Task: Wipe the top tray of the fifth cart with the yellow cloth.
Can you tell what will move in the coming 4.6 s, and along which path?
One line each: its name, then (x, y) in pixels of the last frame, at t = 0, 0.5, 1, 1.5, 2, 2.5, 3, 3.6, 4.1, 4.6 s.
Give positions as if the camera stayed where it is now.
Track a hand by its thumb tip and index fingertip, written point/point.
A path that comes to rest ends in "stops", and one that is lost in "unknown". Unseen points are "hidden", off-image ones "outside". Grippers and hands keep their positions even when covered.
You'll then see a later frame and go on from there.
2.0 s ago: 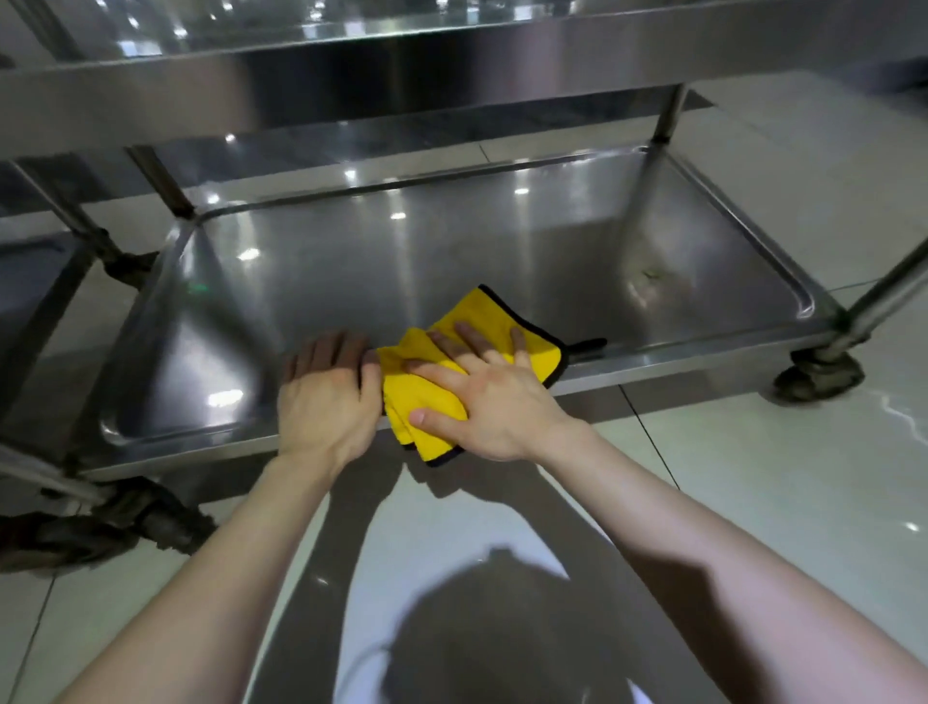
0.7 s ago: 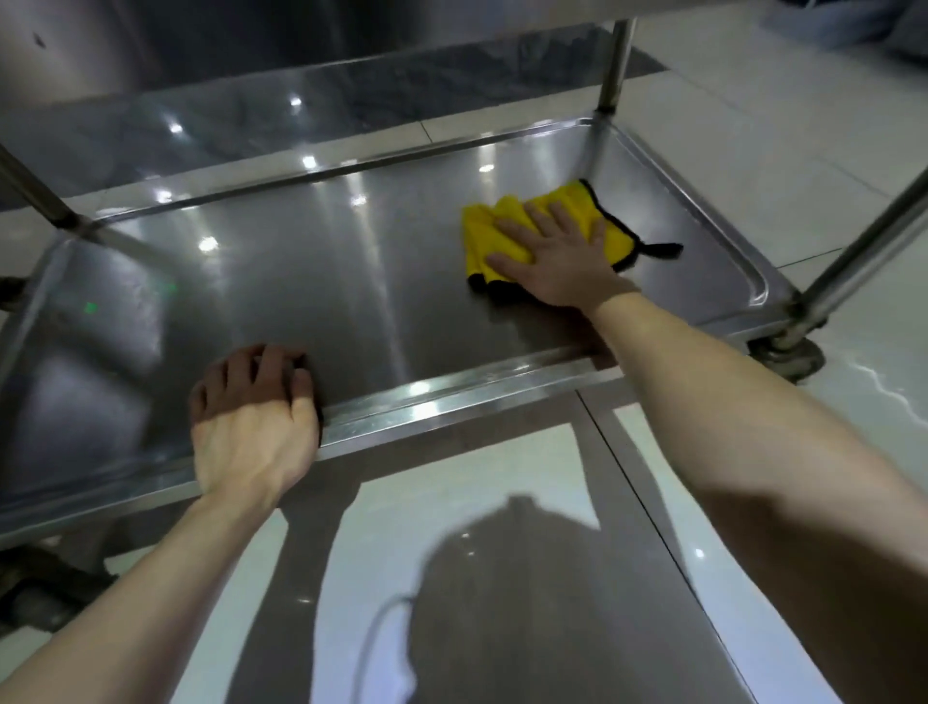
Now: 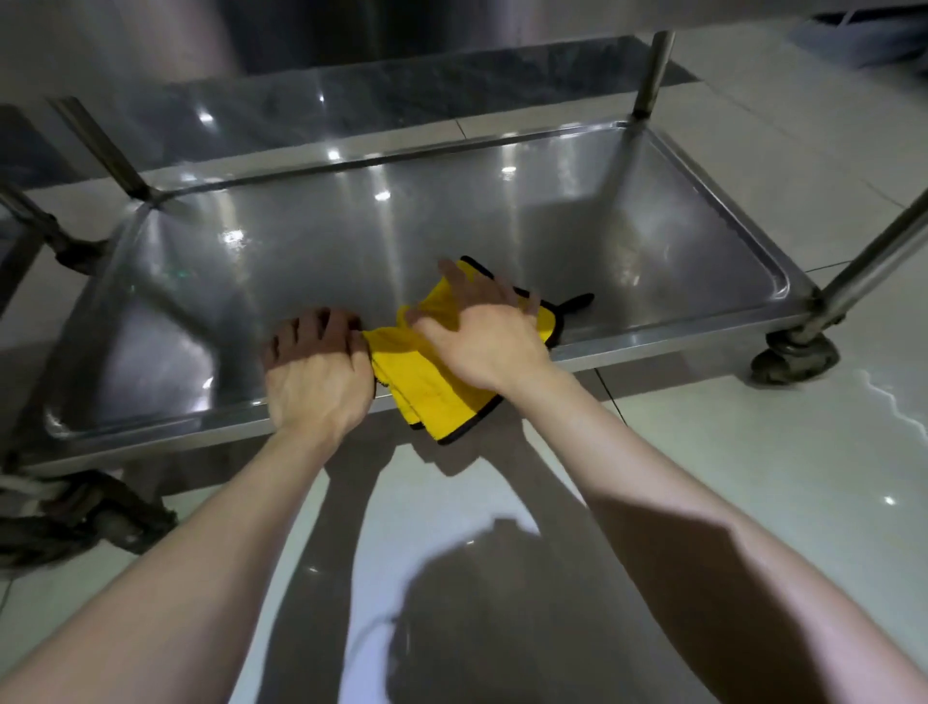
yellow cloth with black trim: (457, 348) (655, 334) (657, 317) (579, 208) (566, 296) (532, 283) (375, 289) (322, 307) (325, 345) (271, 296)
left hand: (349, 340)/(347, 338) (356, 337)/(346, 339) (486, 326)/(474, 313) (486, 326)/(475, 306) (482, 315)/(464, 310) (290, 347)/(282, 345) (284, 351)/(281, 338) (268, 343)/(252, 334) outside outside
right hand: (407, 320)/(437, 272) (602, 378)/(602, 306) (597, 308)/(618, 258) (528, 199)/(560, 162) (522, 302)/(523, 244) (474, 297)/(502, 239) (348, 306)/(340, 262) (281, 323)/(282, 280) (273, 367)/(273, 313) (213, 309)/(231, 265)

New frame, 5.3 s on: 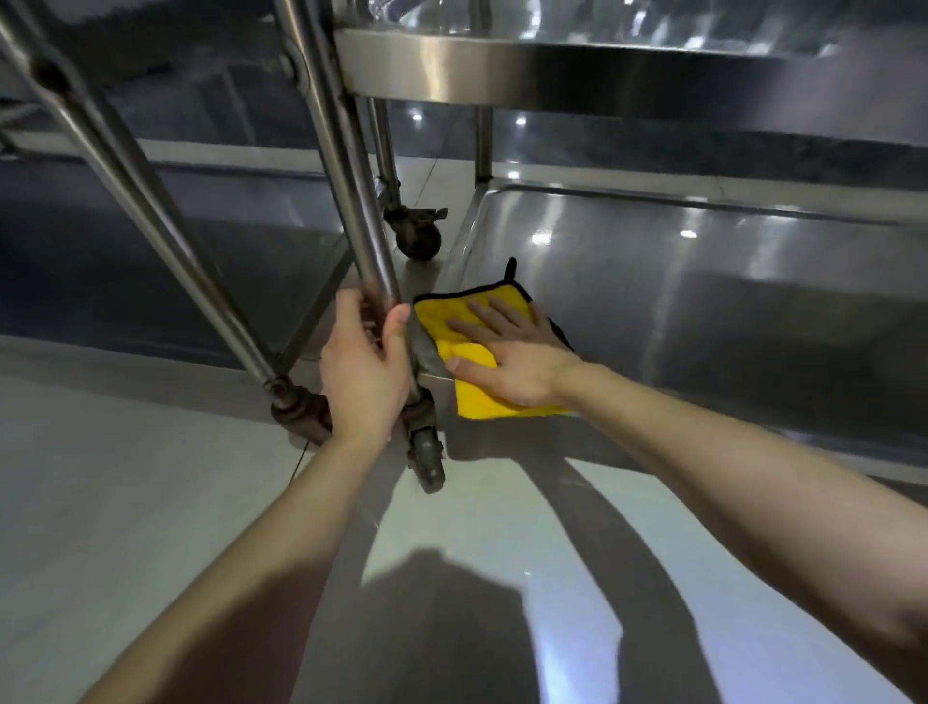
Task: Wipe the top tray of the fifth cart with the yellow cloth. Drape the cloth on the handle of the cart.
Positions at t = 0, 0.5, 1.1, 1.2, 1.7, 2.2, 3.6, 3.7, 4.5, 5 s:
yellow cloth with black trim: (490, 350) (529, 392) (395, 355) (379, 355) (311, 450) hidden hidden hidden hidden hidden
left hand: (397, 305)/(381, 316) (433, 316)/(409, 300) (258, 346)/(282, 365) (263, 312)/(295, 332) (258, 350)/(250, 415) unknown
right hand: (450, 362)/(449, 315) (535, 400)/(502, 369) (319, 262)/(348, 252) (316, 243)/(339, 246) (364, 323)/(356, 358) unknown

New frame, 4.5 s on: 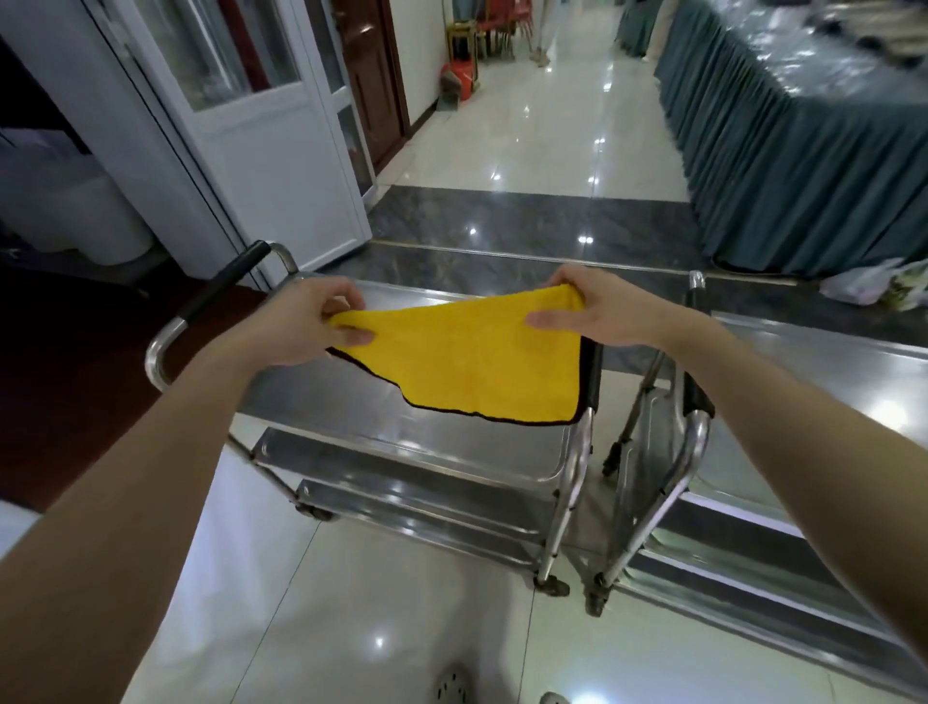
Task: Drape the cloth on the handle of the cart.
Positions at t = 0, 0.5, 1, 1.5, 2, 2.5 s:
yellow cloth with black trim: (467, 356) (443, 343) (429, 388) (459, 381) (581, 350) (585, 375)
left hand: (370, 341)/(356, 324) (364, 293)/(358, 306) (425, 382)/(437, 341) (422, 402)/(425, 393) (531, 326)/(527, 314) (554, 360)/(559, 360)
right hand: (533, 316)/(545, 305) (545, 293)/(552, 309) (435, 351)/(433, 350) (480, 324)/(483, 328) (643, 324)/(642, 331) (618, 363)/(608, 385)

